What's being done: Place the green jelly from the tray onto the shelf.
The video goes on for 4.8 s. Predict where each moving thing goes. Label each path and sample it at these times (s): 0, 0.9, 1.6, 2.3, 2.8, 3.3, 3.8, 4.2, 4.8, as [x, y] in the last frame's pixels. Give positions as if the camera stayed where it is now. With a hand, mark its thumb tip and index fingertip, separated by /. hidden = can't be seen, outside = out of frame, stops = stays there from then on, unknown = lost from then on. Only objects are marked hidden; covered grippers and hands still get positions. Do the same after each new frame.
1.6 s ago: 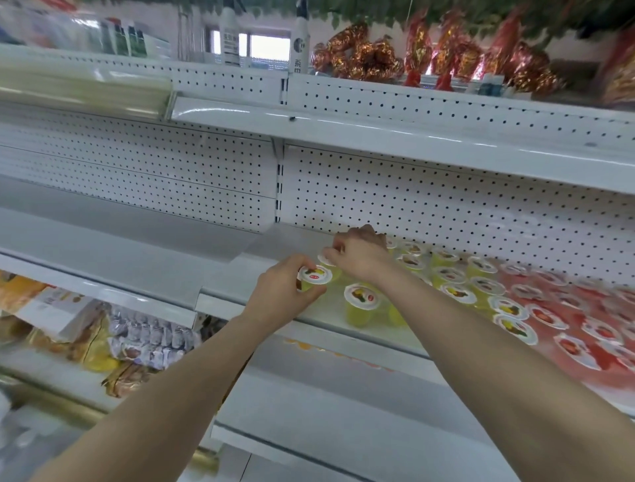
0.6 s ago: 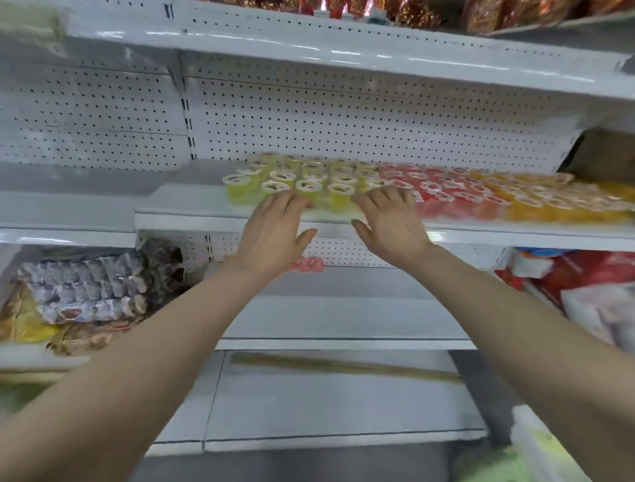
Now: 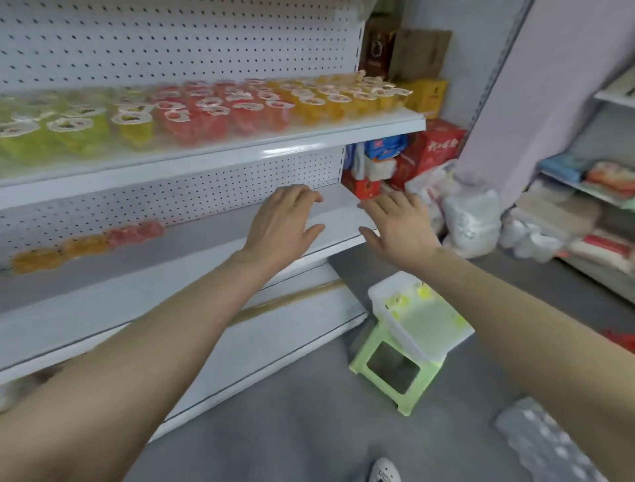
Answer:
green jelly cup: hidden [406, 279] [402, 295] [399, 308] [422, 286] [398, 263] [269, 279] [13, 319] outside
green jelly cup: hidden [405, 291] [405, 291] [432, 306] [460, 276] [438, 238] [315, 234] [91, 248] outside
left hand: [320, 226]/[317, 199] [410, 296]/[406, 283] [398, 305]/[394, 293] [393, 312]/[396, 304] [422, 292]/[421, 280] [407, 271]/[398, 249] [286, 288]/[265, 260] [42, 331]/outside outside
right hand: [364, 229]/[366, 207] [441, 305]/[440, 289] [407, 309]/[401, 299] [431, 324]/[432, 315] [452, 290]/[457, 282] [428, 250]/[430, 237] [305, 245]/[310, 228] [77, 261]/[93, 233] outside

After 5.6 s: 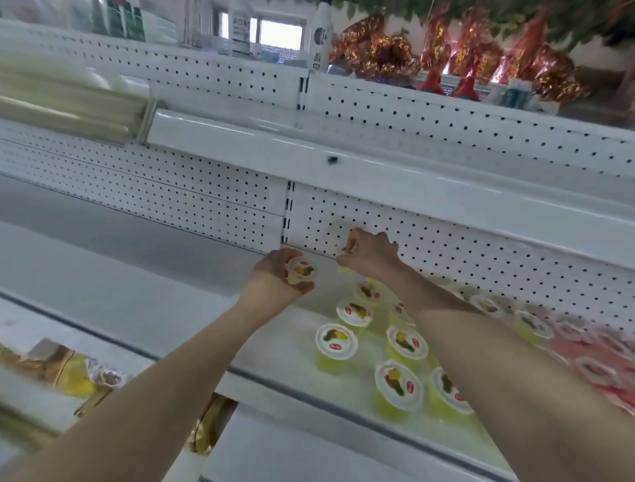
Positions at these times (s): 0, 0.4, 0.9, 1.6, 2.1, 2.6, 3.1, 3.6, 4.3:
green jelly cup: [301, 270] [323, 276] [330, 279] hidden hidden hidden hidden hidden hidden
green jelly cup: [348, 254] [350, 267] [353, 266] hidden hidden hidden hidden hidden hidden
left hand: [311, 287]/[300, 258] [332, 290]/[319, 264] [328, 290]/[326, 252] outside/[445, 433] outside unknown
right hand: [341, 257]/[349, 250] [340, 256]/[351, 257] [366, 259]/[369, 250] outside/[527, 454] unknown

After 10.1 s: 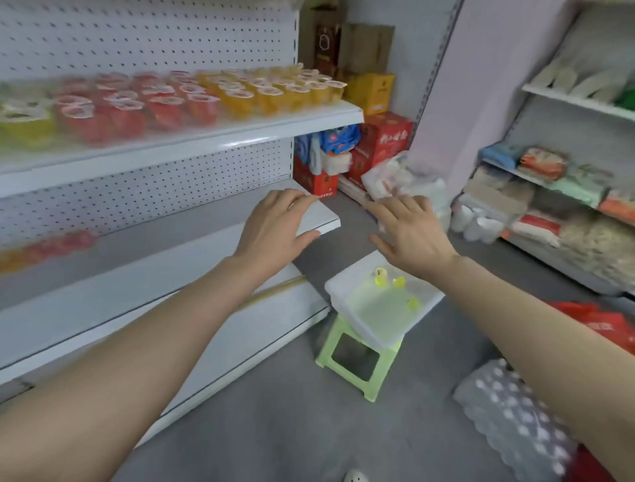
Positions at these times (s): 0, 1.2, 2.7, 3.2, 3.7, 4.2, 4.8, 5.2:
green jelly cup: [380, 281] [380, 281] [384, 268] [351, 260] [183, 303] outside outside outside
green jelly cup: [413, 303] [413, 303] [419, 268] [392, 232] [243, 249] outside outside outside
left hand: [314, 233]/[311, 197] [381, 280]/[382, 268] [387, 273]/[387, 258] [360, 269]/[350, 256] [206, 311]/[176, 302] outside outside outside
right hand: [372, 231]/[371, 207] [415, 293]/[416, 278] [419, 273]/[419, 261] [391, 238]/[390, 224] [241, 263]/[235, 234] outside outside outside

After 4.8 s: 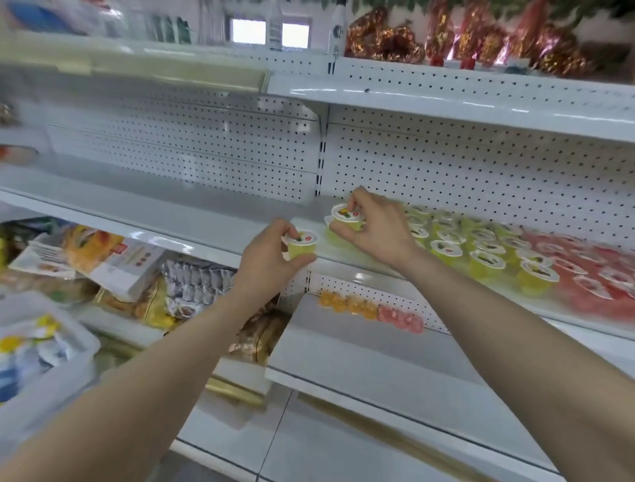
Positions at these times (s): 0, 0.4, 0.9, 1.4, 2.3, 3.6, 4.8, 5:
green jelly cup: [301, 244] [304, 196] [306, 202] [326, 207] hidden hidden hidden hidden
green jelly cup: [347, 218] [345, 176] [337, 195] [340, 193] hidden hidden hidden hidden
left hand: [315, 256]/[297, 239] [314, 204]/[301, 191] [316, 210]/[304, 197] [334, 215]/[323, 202] [349, 244]/[351, 209] outside outside outside
right hand: [333, 225]/[353, 213] [336, 181]/[349, 176] [330, 201]/[340, 195] [347, 190]/[351, 187] [393, 233]/[398, 212] outside outside outside

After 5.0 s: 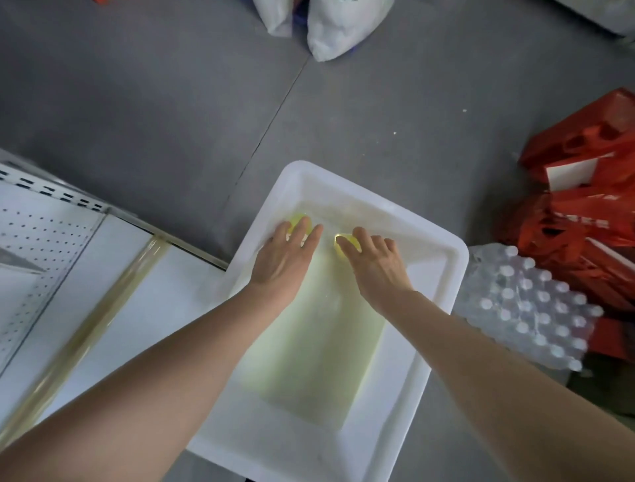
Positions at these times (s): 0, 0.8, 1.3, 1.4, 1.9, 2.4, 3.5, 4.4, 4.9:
green jelly cup: [299, 225] [305, 312] outside outside hidden hidden hidden hidden hidden
green jelly cup: [346, 244] [384, 309] outside outside hidden hidden hidden hidden hidden
left hand: [293, 269]/[311, 227] [308, 327]/[305, 304] outside unknown
right hand: [370, 283]/[346, 242] [390, 329]/[376, 289] outside unknown

